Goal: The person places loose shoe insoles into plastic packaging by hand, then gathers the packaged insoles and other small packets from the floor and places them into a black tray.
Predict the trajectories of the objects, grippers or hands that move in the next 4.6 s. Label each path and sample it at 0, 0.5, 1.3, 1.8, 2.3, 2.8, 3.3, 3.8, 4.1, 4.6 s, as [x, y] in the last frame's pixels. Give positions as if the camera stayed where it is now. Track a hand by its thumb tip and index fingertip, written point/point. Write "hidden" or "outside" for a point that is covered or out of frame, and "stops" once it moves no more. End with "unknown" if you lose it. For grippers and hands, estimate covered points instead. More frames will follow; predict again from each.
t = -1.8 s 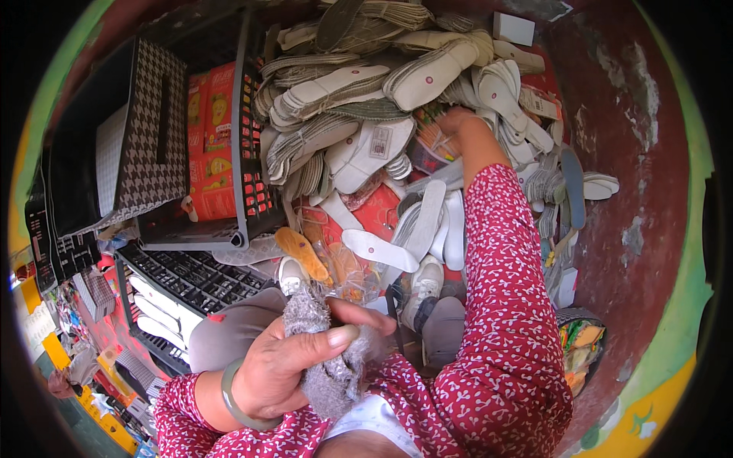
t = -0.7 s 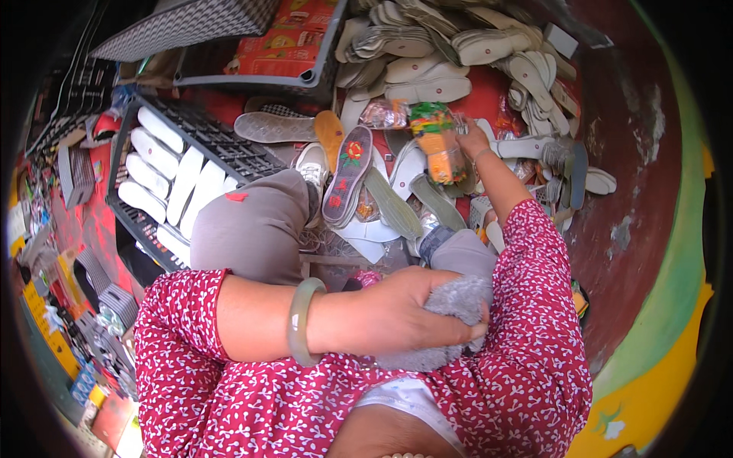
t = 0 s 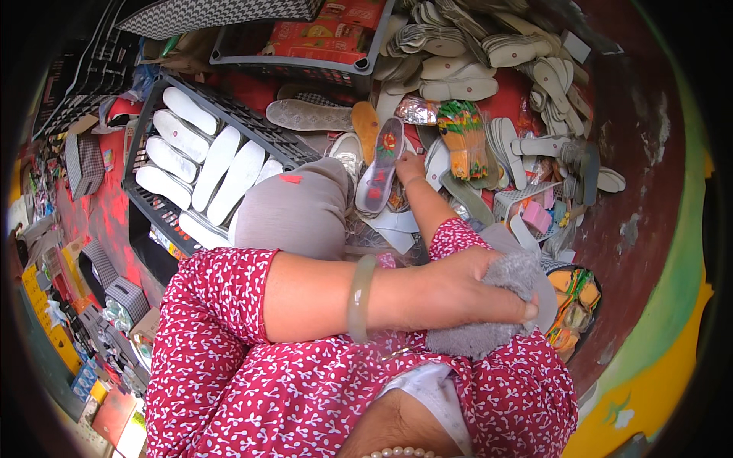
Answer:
grey cleaning cloth: [504, 303] [498, 344] [481, 303] [478, 299] [476, 295] [477, 274] [480, 275] [484, 280] [487, 279] [483, 267]
grey insole with red flower embroidery: [384, 164] [432, 180] [439, 153] [439, 156] [413, 154] [391, 166] stops
tied bundle of orange-green insole packs: [463, 140] [463, 140] [463, 140] [463, 140] [463, 140] [466, 137] [463, 136] [492, 151] [505, 163] [505, 163]
left hand: [528, 319]/[534, 314] [515, 364]/[515, 359] [494, 315]/[493, 310] [487, 313]/[491, 306] [485, 314]/[490, 309] [494, 287]/[494, 282] [496, 290]/[497, 285] [498, 293]/[497, 287] [498, 293]/[500, 286] [504, 276]/[507, 267]
right hand: [396, 159]/[402, 160] [452, 174]/[451, 169] [450, 155]/[452, 151] [446, 161]/[445, 157] [422, 160]/[420, 155] [455, 159]/[473, 155] [457, 158]/[474, 155] [495, 173]/[493, 176] [447, 130]/[455, 129] [420, 117]/[421, 120]

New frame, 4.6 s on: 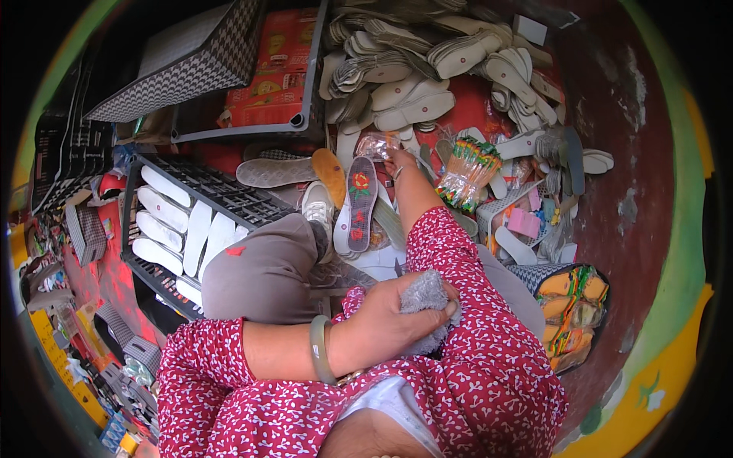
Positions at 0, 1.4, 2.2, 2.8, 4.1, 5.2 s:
grey cleaning cloth: [425, 307] [303, 190] [521, 200] [406, 167] [556, 157] [388, 150]
orange-edged packet of dark red insoles: [377, 147] [302, 184] [275, 137] [375, 181] [421, 244] [378, 146]
left hand: [450, 313]/[455, 302] [288, 125]/[350, 101] [279, 122]/[293, 67] [348, 142]/[429, 143] [418, 211]/[442, 151] [357, 123]/[408, 118]
right hand: [384, 148]/[386, 151] [426, 217]/[430, 194] [563, 228]/[554, 140] [368, 199]/[404, 134] [539, 146]/[545, 114] [377, 168]/[403, 109]

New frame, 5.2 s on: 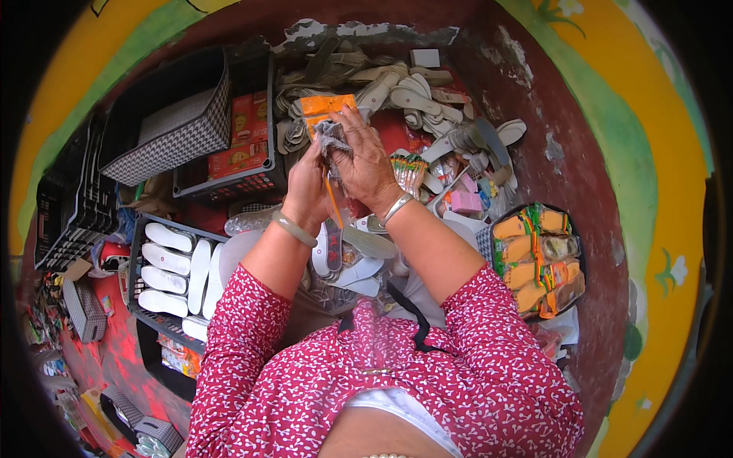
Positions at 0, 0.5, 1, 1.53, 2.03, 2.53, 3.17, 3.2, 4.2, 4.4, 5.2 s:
grey cleaning cloth: [333, 139] [339, 133] [343, 152] [347, 145] [385, 133] [311, 176] [409, 117] [396, 123] [388, 126] [371, 136] [302, 182]
orange-edged packet of dark red insoles: [328, 137] [311, 137] [291, 126] [298, 112] [288, 127] [323, 133] [325, 140] [323, 140] [366, 170] [364, 187] [325, 143]
left hand: [314, 136]/[341, 126] [298, 133]/[318, 115] [265, 126]/[283, 110] [297, 116]/[298, 110] [270, 115]/[290, 98] [289, 121]/[337, 110] [303, 122]/[333, 111] [301, 119]/[330, 108] [359, 190]/[377, 142] [363, 202]/[384, 154] [292, 124]/[330, 114]
right hand: [330, 151]/[335, 115] [330, 150]/[344, 112] [325, 166]/[318, 144] [353, 157]/[349, 118] [397, 140]/[392, 102] [317, 196]/[314, 147] [400, 120]/[420, 88] [391, 133]/[411, 96] [394, 130]/[396, 102] [371, 138]/[365, 124] [325, 198]/[308, 161]

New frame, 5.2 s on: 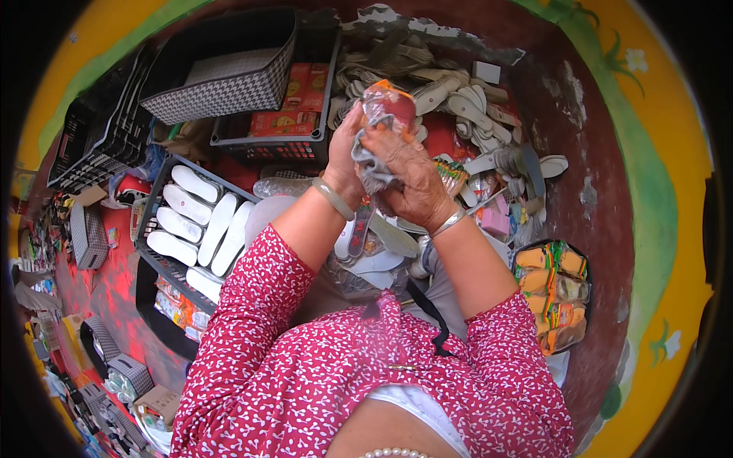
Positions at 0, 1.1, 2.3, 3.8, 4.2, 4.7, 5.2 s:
grey cleaning cloth: [372, 158] [429, 115] [330, 205] stops
orange-edged packet of dark red insoles: [387, 128] [409, 171] [540, 189] [576, 291] stops
left hand: [358, 101]/[399, 102] [400, 181]/[424, 136] [438, 134]/[449, 139] [426, 165]/[431, 163] [379, 134]/[392, 128] [366, 113]/[378, 117] [400, 105]/[405, 108]
right hand: [377, 182]/[371, 140] [438, 119]/[436, 110] [552, 206]/[549, 194] [576, 254]/[586, 251] [484, 193]/[491, 187] [463, 155]/[476, 153] [483, 112]/[490, 116]

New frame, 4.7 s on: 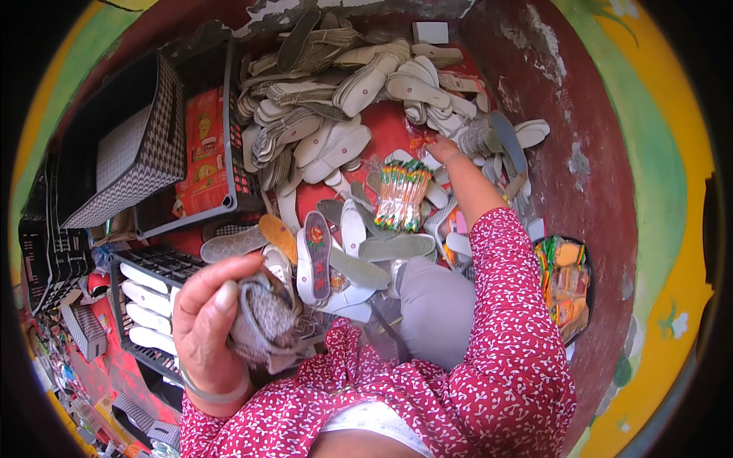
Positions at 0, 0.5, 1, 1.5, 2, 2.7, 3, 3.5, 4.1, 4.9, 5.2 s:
tied bundle of orange-green insole packs: hidden hidden [436, 86] [431, 88] [436, 85] [432, 130] [348, 226] [328, 255] stops
packet of white insoles: [460, 82] [460, 82] [460, 82] [460, 82] [460, 82] [460, 82] [460, 82] [460, 82] [461, 115] [468, 124] [468, 124]
stack of white insoles: [418, 90] [416, 87] [392, 125] [388, 137] stops
left hand: [218, 289]/[246, 258] [286, 188]/[302, 178] [284, 144]/[296, 149] [292, 137]/[301, 143] [293, 135]/[302, 142] [312, 223]/[330, 207] [323, 235]/[342, 219] [322, 212]/[336, 202] [320, 199]/[331, 193] [322, 171]/[331, 170] [324, 163]/[334, 164]
right hand: [422, 146]/[437, 137] [437, 84]/[447, 85] [408, 106]/[415, 109] [445, 107]/[452, 100] [455, 94]/[455, 97] [467, 125]/[461, 125] [392, 228]/[384, 221] [467, 156]/[462, 163] [440, 114]/[445, 106] [449, 156]/[469, 143] [454, 153]/[467, 143]

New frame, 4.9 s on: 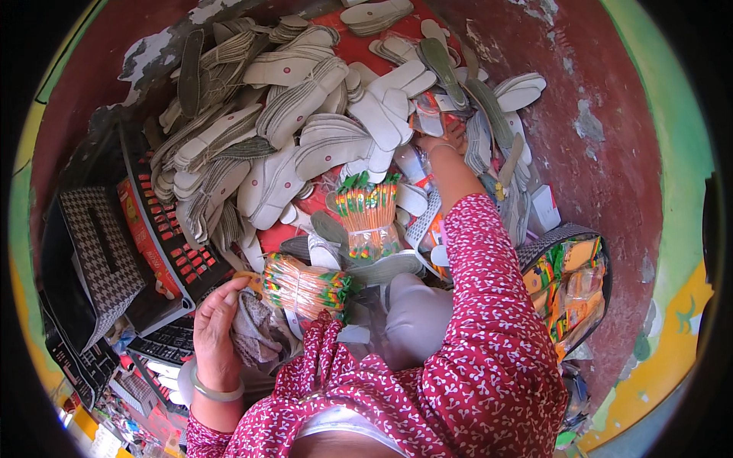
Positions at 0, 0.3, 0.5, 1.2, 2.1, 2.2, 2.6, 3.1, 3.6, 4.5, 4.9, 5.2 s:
bunch of orange-edged insole packets: [450, 126] [451, 131] [452, 129] [453, 124] [309, 264] stops
packet of white insoles: [428, 116] [428, 116] [428, 116] [428, 116] [428, 116] [433, 109] [445, 120] [333, 207] [299, 235] stops
red-edged insole packet with barcode: hidden hidden hidden hidden hidden hidden hidden [442, 106] [442, 106] [438, 104] [440, 121] [467, 129]
left hand: [229, 295]/[241, 280] [228, 283]/[243, 270] [230, 282]/[244, 270] [223, 335]/[236, 316] [236, 364]/[247, 345] [237, 361]/[249, 340] [240, 358]/[252, 338] [246, 361]/[257, 341] [245, 336]/[259, 319] [230, 291]/[243, 278] [232, 294]/[245, 280] [237, 337]/[250, 318]
right hand: [423, 138]/[444, 115] [428, 133]/[443, 116] [431, 139]/[444, 117] [473, 142]/[464, 120] [409, 126]/[432, 101] [437, 103]/[458, 83] [463, 124]/[464, 123] [385, 177]/[375, 172] [434, 168]/[438, 162] [436, 101]/[431, 103] [446, 124]/[445, 121] [458, 146]/[455, 134]

